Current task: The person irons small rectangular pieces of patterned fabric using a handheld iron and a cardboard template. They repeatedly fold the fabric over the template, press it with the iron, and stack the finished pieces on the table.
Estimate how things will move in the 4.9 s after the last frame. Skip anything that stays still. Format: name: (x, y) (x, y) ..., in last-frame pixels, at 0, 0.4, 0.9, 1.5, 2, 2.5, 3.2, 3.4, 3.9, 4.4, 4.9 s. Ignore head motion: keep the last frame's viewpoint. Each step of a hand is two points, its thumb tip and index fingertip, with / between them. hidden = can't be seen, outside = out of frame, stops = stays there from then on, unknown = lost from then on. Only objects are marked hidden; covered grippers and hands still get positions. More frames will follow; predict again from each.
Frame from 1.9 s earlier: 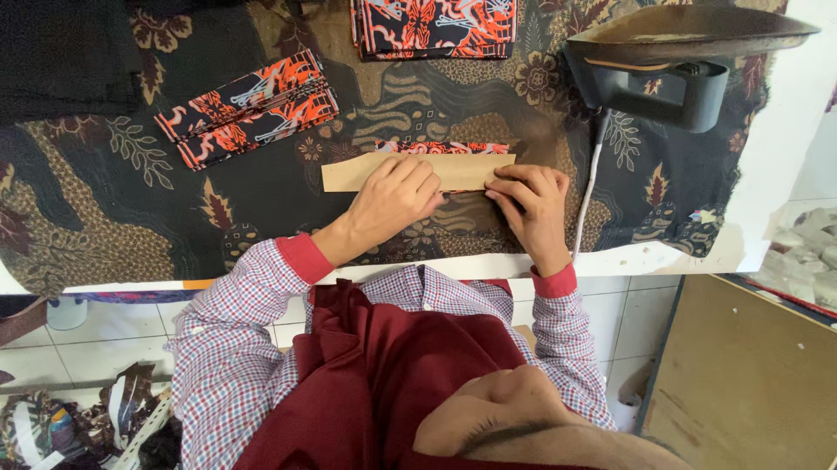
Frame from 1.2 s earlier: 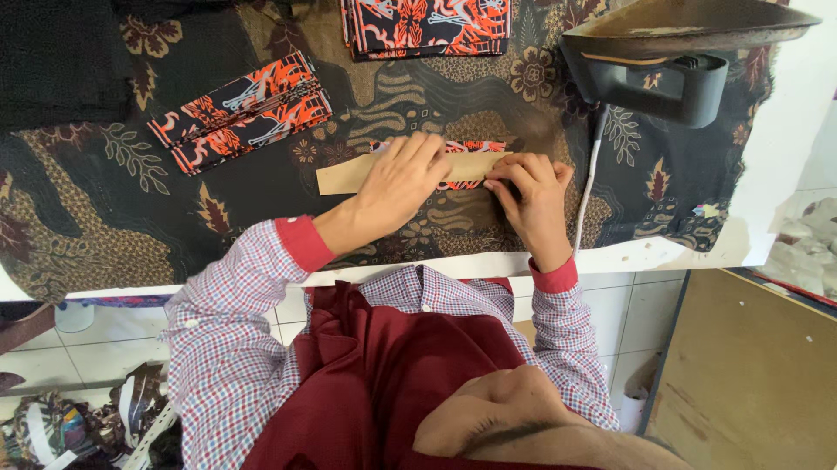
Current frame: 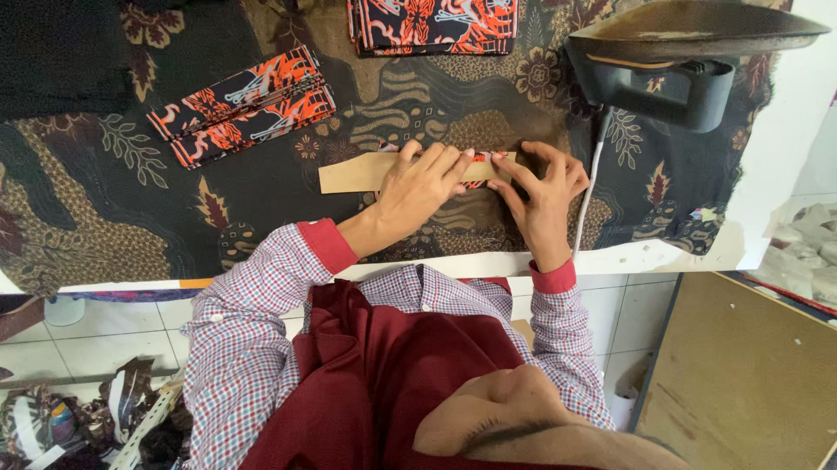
clothes iron with dark handle: (672, 65) (672, 65) (520, 191) (513, 196) (516, 149) (480, 142) (442, 134) (453, 130) (520, 210) (437, 195) (643, 108)
orange and black patterned fabric piece: (447, 162) (448, 164) (445, 165) (431, 164) (423, 166) (419, 175) (425, 184) (429, 182) (430, 164) stops
left hand: (462, 189)/(470, 149) (450, 178)/(470, 151) (451, 175)/(466, 150) (388, 161)/(400, 151) (374, 174)/(382, 159) (367, 174)/(365, 154) (385, 215)/(376, 186) (384, 196)/(377, 188) (382, 191)/(372, 183) (333, 180)/(342, 162) (346, 178)/(348, 152)
right hand: (491, 183)/(499, 158) (624, 122)/(678, 108) (533, 207)/(548, 196) (520, 205)/(547, 203) (499, 167)/(532, 146) (459, 163)/(492, 143) (418, 159)/(455, 133) (428, 151)/(470, 130) (504, 225)/(525, 207) (409, 215)/(445, 202) (659, 123)/(661, 107)

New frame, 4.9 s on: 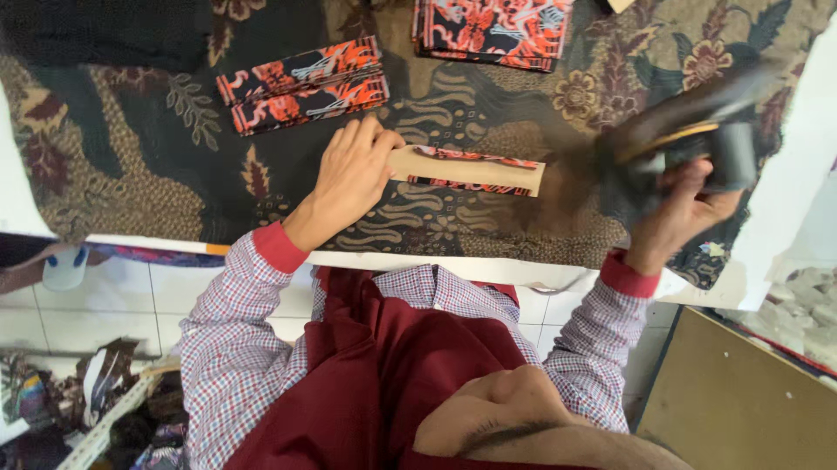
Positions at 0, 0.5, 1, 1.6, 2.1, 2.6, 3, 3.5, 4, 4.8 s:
clothes iron with dark handle: (680, 141) (695, 135) (695, 135) (695, 135) (695, 135) (695, 135) (695, 135) (696, 136) (565, 185) (554, 188)
tan cardboard template strip: (451, 170) (448, 169) (287, 156) (270, 163) stops
orange and black patterned fabric piece: (473, 164) (477, 162) (474, 169) (474, 169) (478, 160) (474, 161) (473, 160) (473, 163) (469, 163) (438, 168)
left hand: (390, 168)/(398, 144) (390, 155)/(403, 144) (234, 149)/(234, 133) (444, 198)/(448, 188) (449, 177)/(460, 160) (441, 164)/(455, 148) (467, 178)/(485, 158) (468, 183)/(493, 159) (457, 177)/(475, 157) (412, 167)/(401, 166)
right hand: (697, 156)/(696, 143) (531, 199)/(545, 188) (529, 190)/(535, 182) (497, 202)/(512, 171) (519, 177)/(524, 166) (519, 167)/(533, 169) (517, 168)/(534, 169) (661, 173)/(683, 169) (545, 204)/(577, 191) (534, 199)/(568, 192)

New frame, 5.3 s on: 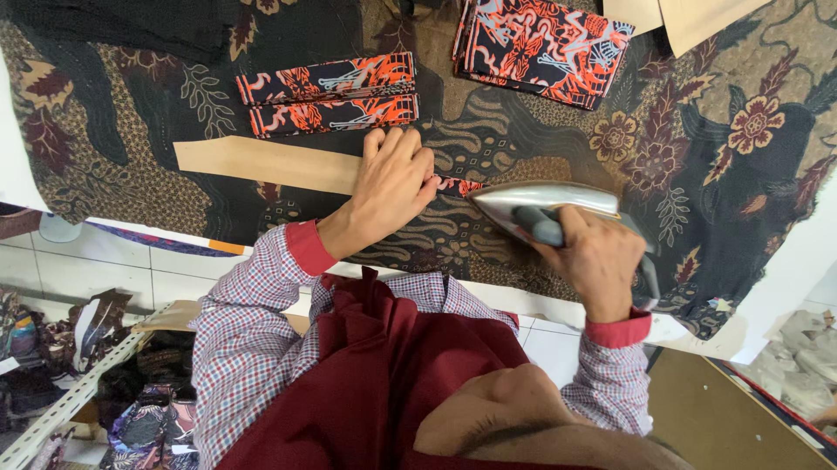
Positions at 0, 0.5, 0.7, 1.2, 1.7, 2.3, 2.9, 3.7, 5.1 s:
clothes iron with dark handle: (549, 222) (502, 192) (532, 202) (620, 221) (754, 191) stops
tan cardboard template strip: (280, 163) (280, 163) (280, 163) (280, 163) (280, 163) (280, 163) (280, 163) (280, 163) (397, 209)
orange and black patterned fabric piece: (460, 187) (463, 185) (458, 178) (491, 192) (494, 196) (380, 133) hidden hidden hidden
orange and black patterned fabric piece: hidden hidden hidden hidden hidden hidden (554, 41) (566, 49) (499, 200)
left hand: (435, 181)/(425, 175) (420, 183)/(435, 167) (434, 186)/(451, 168) (450, 181)/(450, 169) (450, 177)/(457, 167) (310, 134)/(302, 129) (457, 117)/(465, 98) (511, 51)/(516, 40) (460, 236)/(463, 229)
right hand: (532, 234)/(558, 220) (474, 208)/(506, 196) (504, 213)/(542, 210) (612, 219)/(638, 215) (676, 229)/(696, 232) (446, 122)/(454, 104) (578, 91)/(583, 62) (574, 99)/(594, 69) (495, 252)/(506, 237)

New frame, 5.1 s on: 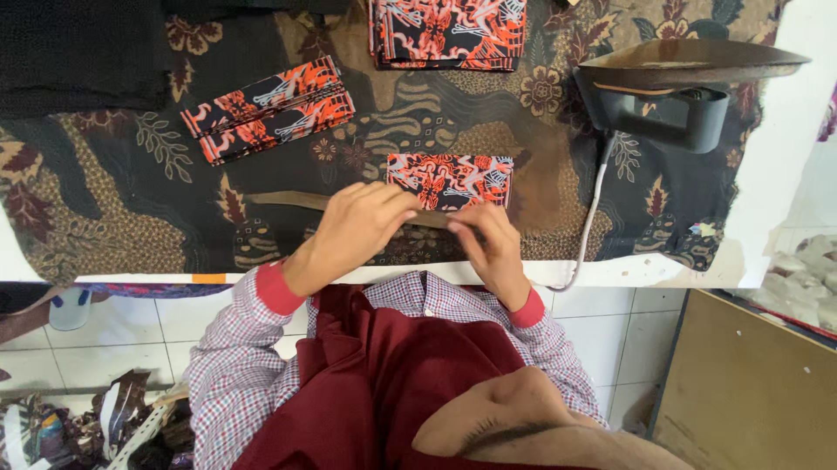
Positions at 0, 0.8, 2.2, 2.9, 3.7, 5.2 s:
clothes iron with dark handle: (672, 91) (672, 91) (672, 91) (672, 91) (672, 91) (504, 174)
tan cardboard template strip: (353, 209) (418, 186) (422, 184) (421, 186) stops
orange and black patterned fabric piece: (449, 181) (449, 181) (447, 168) (447, 170) (450, 176) (431, 178)
left hand: (411, 217)/(413, 210) (369, 181)/(364, 170) (420, 201)/(419, 192) (444, 204)/(436, 188) (456, 203)/(468, 167) (385, 189)/(391, 173)
right hand: (453, 227)/(460, 209) (507, 185)/(532, 173) (497, 197)/(503, 191) (487, 202)/(498, 197) (489, 196)/(499, 171) (491, 186)/(530, 176)

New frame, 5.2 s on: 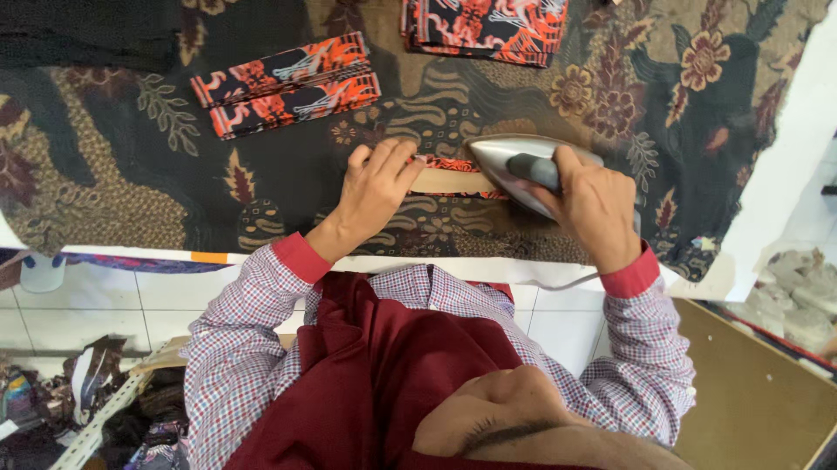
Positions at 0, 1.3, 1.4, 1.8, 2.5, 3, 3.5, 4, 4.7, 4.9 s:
clothes iron with dark handle: (539, 172) (491, 206) (472, 201) (509, 184) (703, 126) stops
tan cardboard template strip: (442, 180) (434, 175) (434, 174) (430, 168) (436, 174) (277, 167) (260, 173) stops
left hand: (410, 175)/(419, 159) (405, 183)/(399, 179) (396, 180)/(399, 174) (388, 173)/(391, 146) (390, 164)/(401, 150) (227, 161)/(221, 138) (437, 200)/(445, 190) (448, 190)/(454, 176) (446, 169)/(449, 161) (446, 169)/(450, 160)
right hand: (521, 183)/(563, 176) (477, 224)/(502, 213) (457, 222)/(483, 210) (510, 194)/(529, 179) (524, 202)/(538, 193) (525, 196)/(530, 188) (506, 209)/(503, 190) (499, 199)/(512, 169) (520, 171)/(536, 173) (520, 170)/(536, 171)

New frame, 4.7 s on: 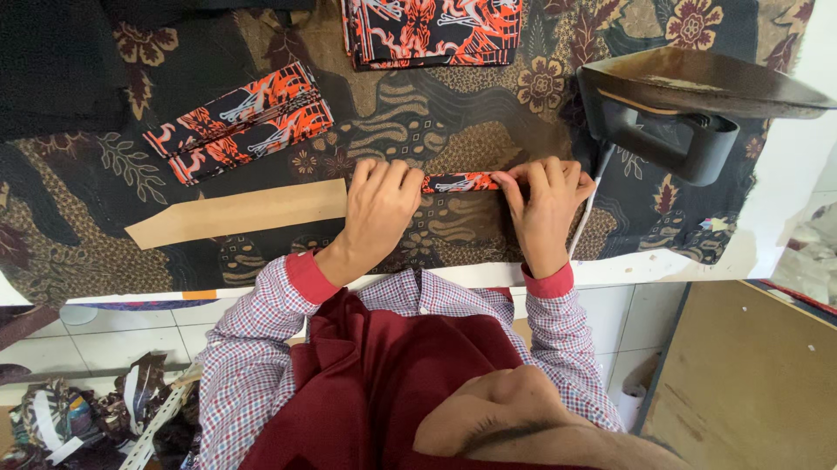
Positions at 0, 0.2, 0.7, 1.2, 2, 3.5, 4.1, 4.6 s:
clothes iron with dark handle: (683, 112) (683, 112) (683, 112) (686, 111) (509, 198) (457, 188) (693, 114) (679, 106)
orange and black patterned fabric piece: (442, 183) (443, 182) (441, 181) (443, 184) (418, 188) (395, 185) (437, 181) (415, 203)
left hand: (415, 187)/(416, 178) (415, 187)/(417, 178) (439, 199)/(463, 173) (439, 200)/(463, 174) (397, 199)/(381, 186) (368, 205)/(375, 190) (384, 184)/(385, 171) (373, 204)/(371, 199)
right hand: (496, 175)/(514, 175) (496, 174)/(514, 173) (495, 173)/(515, 173) (663, 147)/(693, 131) (500, 214)/(521, 190) (451, 204)/(483, 189) (724, 119)/(700, 114) (470, 204)/(470, 184)

